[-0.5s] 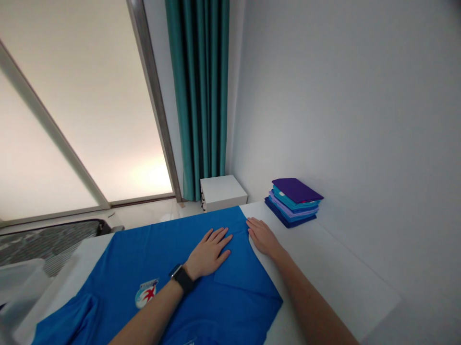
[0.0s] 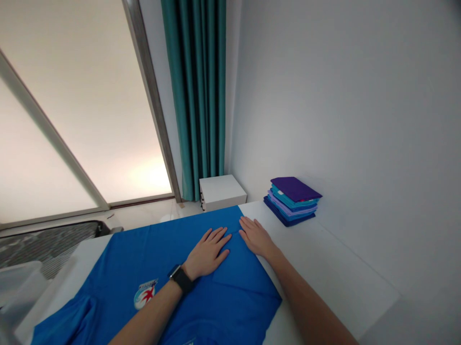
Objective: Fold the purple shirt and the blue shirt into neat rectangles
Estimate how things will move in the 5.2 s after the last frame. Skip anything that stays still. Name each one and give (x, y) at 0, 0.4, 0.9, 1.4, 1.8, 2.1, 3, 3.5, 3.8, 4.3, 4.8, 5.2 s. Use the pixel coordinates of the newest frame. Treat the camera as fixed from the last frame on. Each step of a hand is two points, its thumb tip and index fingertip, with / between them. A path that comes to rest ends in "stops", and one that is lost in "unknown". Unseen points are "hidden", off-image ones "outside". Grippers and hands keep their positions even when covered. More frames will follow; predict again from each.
left hand: (229, 252)/(233, 236) (230, 252)/(234, 236) (228, 229)/(231, 228) (231, 227)/(231, 229) (232, 227)/(234, 229) (229, 227)/(231, 228) (235, 257)/(236, 238) (233, 256)/(235, 237) (234, 257)/(235, 237) (234, 256)/(236, 237) (237, 255)/(238, 237) (241, 256)/(241, 237)
right hand: (240, 232)/(237, 221) (254, 226)/(246, 220) (248, 229)/(243, 227) (245, 229)/(243, 229) (245, 229)/(242, 228) (244, 230)/(242, 227) (247, 225)/(243, 223) (236, 253)/(236, 235) (237, 253)/(237, 234) (238, 271)/(238, 244) (248, 274)/(244, 250) (247, 275)/(244, 250)

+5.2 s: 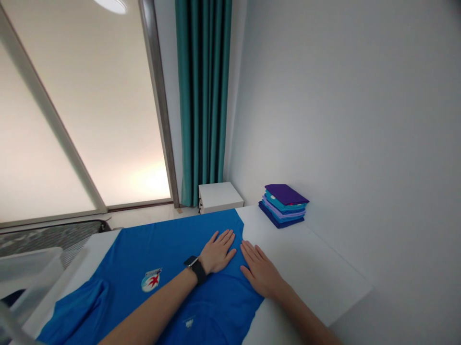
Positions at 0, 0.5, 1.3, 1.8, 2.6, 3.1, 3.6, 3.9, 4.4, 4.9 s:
left hand: (237, 251)/(237, 236) (227, 247)/(229, 232) (209, 262)/(213, 243) (172, 272)/(175, 252) (159, 236)/(158, 225) (159, 238)/(159, 227) (131, 241)/(129, 231) (128, 243)/(125, 232) stops
right hand: (241, 267)/(239, 247) (241, 261)/(241, 243) (224, 248)/(230, 233) (182, 265)/(188, 245) (181, 266)/(187, 246) (170, 231)/(175, 220) (170, 231)/(176, 220) (171, 231)/(176, 220) (166, 251)/(173, 234) (163, 259)/(169, 242)

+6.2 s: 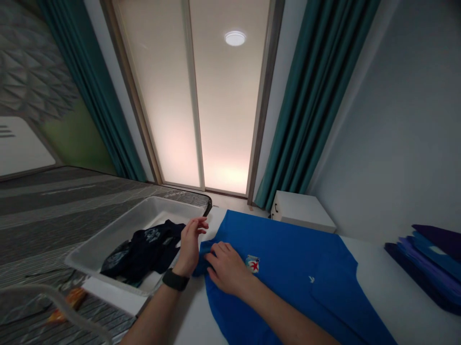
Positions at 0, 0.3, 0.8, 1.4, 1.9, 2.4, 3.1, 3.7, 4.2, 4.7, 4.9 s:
blue T-shirt with chest logo: (279, 271) (278, 271) (279, 271) (279, 272) (280, 272) (280, 272) (281, 276) (281, 279) stops
left hand: (198, 221)/(205, 220) (199, 223)/(206, 222) (212, 229)/(216, 224) (219, 241)/(225, 240) (224, 231)/(225, 234) (224, 234)/(223, 238) (226, 284)/(229, 274) (214, 306)/(225, 290) (209, 307)/(218, 294) (214, 302)/(220, 281) (217, 299)/(222, 279)

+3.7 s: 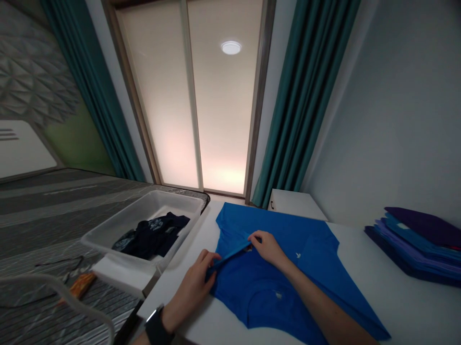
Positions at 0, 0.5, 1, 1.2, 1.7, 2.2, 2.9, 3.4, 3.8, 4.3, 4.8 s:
left hand: (212, 274)/(221, 262) (208, 275)/(216, 265) (212, 271)/(218, 256) (215, 269)/(219, 254) (216, 270)/(218, 253) (219, 280)/(223, 280) (250, 315)/(250, 322) (247, 314)/(252, 313) (254, 311)/(266, 285) (230, 279)/(234, 265) (211, 275)/(208, 274)
right hand: (251, 235)/(247, 242) (252, 241)/(246, 240) (275, 283)/(266, 263) (282, 301)/(271, 274) (246, 321)/(247, 318) (254, 311)/(252, 316) outside/(317, 339) (332, 334)/(319, 329) (288, 311)/(281, 277) (282, 301)/(274, 277) (250, 244)/(254, 243)

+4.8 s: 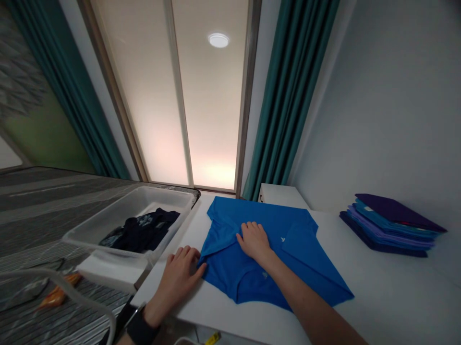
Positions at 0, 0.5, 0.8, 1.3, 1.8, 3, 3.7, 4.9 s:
left hand: (203, 263)/(199, 262) (197, 267)/(203, 262) (202, 269)/(203, 272) (203, 270)/(207, 267) (198, 269)/(200, 275) (216, 211)/(217, 209) (209, 211)/(212, 211) (199, 264)/(199, 270)
right hand: (239, 233)/(243, 232) (239, 223)/(236, 214) (244, 234)/(240, 225) (246, 235)/(241, 228) (221, 269)/(212, 266) (256, 230)/(250, 228) (263, 229)/(258, 227) (253, 235)/(243, 229)

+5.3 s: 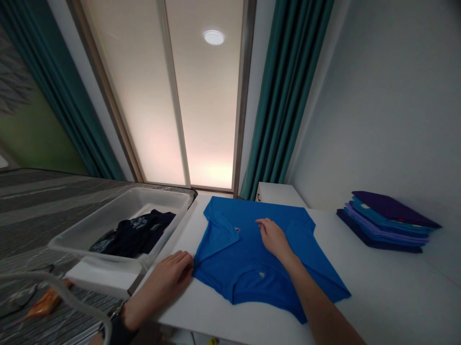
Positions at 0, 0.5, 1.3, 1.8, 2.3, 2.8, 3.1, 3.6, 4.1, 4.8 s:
left hand: (190, 270)/(191, 274) (192, 268)/(193, 272) (187, 269)/(187, 275) (231, 281)/(234, 266) (233, 297)/(241, 265) (217, 253)/(225, 242) (205, 214)/(209, 212) (208, 223)/(203, 229) (206, 226)/(204, 231) (208, 212)/(208, 210)
right hand: (262, 225)/(255, 223) (258, 228)/(253, 228) (248, 252)/(245, 238) (269, 275)/(260, 260) (270, 286)/(262, 261) (245, 241)/(238, 236) (229, 219)/(225, 217) (217, 211)/(217, 211) (214, 212)/(216, 212) (222, 212)/(217, 204)

